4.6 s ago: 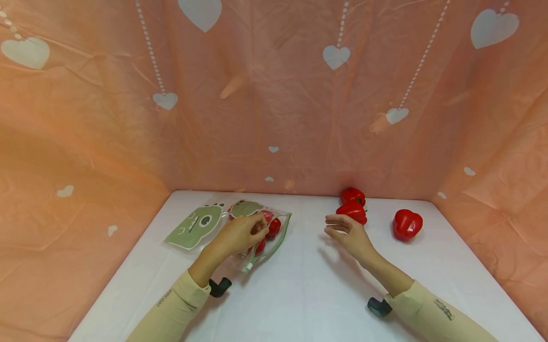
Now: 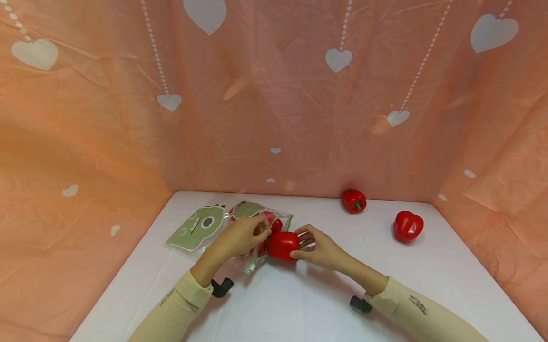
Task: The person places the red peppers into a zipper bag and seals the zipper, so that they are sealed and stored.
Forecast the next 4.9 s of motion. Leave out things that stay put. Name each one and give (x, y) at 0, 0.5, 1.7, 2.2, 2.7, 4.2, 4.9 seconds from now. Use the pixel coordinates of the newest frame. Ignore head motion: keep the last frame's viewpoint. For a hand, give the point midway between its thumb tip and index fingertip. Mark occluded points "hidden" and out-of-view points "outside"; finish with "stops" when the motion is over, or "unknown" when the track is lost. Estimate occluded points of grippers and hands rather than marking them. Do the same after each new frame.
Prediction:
red bell pepper: (283, 246) (278, 246) (272, 244) (270, 243) (269, 243) (264, 245) (260, 248)
right hand: (290, 244) (287, 245) (279, 247) (276, 245) (274, 241) (264, 243) (266, 249)

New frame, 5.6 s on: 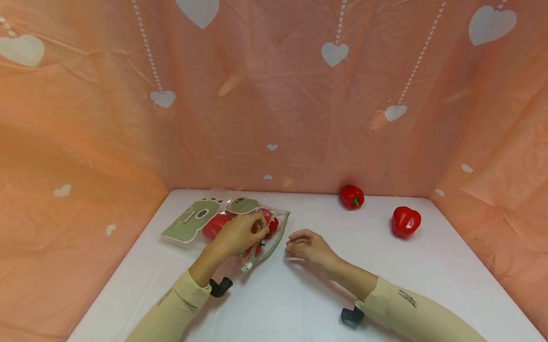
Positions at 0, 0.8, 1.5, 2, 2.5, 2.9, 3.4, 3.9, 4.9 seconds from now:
right hand: (286, 243) (326, 234) (369, 224) (385, 221) (393, 221) (395, 220) (395, 222) (401, 224) (403, 228)

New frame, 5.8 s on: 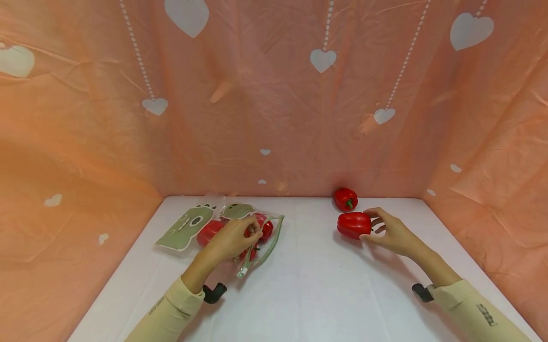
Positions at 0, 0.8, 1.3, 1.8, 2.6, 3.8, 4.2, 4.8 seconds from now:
red bell pepper: (355, 225) (320, 234) (299, 244) (284, 250) (274, 249) (266, 248) (263, 249) (262, 250)
right hand: (360, 226) (326, 235) (305, 244) (288, 250) (279, 247) (273, 248) (269, 249) (267, 250)

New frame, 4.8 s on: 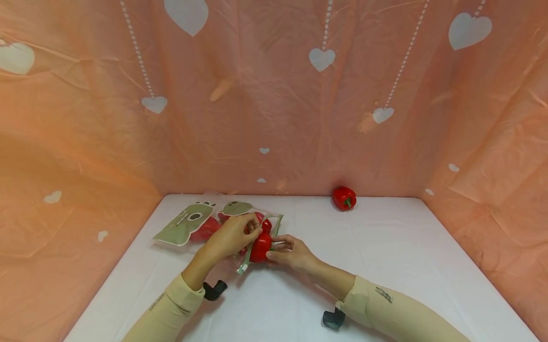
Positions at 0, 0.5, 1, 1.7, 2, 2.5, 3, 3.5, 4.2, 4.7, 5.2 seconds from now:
red bell pepper: (260, 248) (258, 247) (256, 248) (253, 248) (245, 250) (242, 252) (242, 252) (242, 252) hidden hidden hidden
right hand: (266, 249) (262, 250) (262, 248) (257, 248) (254, 247) (259, 246) (280, 240) (303, 228) (328, 210) (341, 201) (344, 197)

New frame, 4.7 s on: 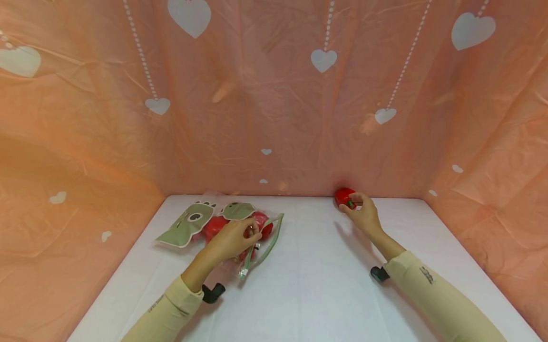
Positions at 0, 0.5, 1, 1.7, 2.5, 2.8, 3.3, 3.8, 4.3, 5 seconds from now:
red bell pepper: (346, 199) (346, 198) (345, 198) (346, 199) (344, 198) (339, 200) (327, 206) (315, 214) (298, 228) (286, 235)
right hand: (343, 202) (346, 198) (346, 196) (348, 199) (343, 200) (339, 201) (327, 206) (315, 216) (300, 231) (287, 237)

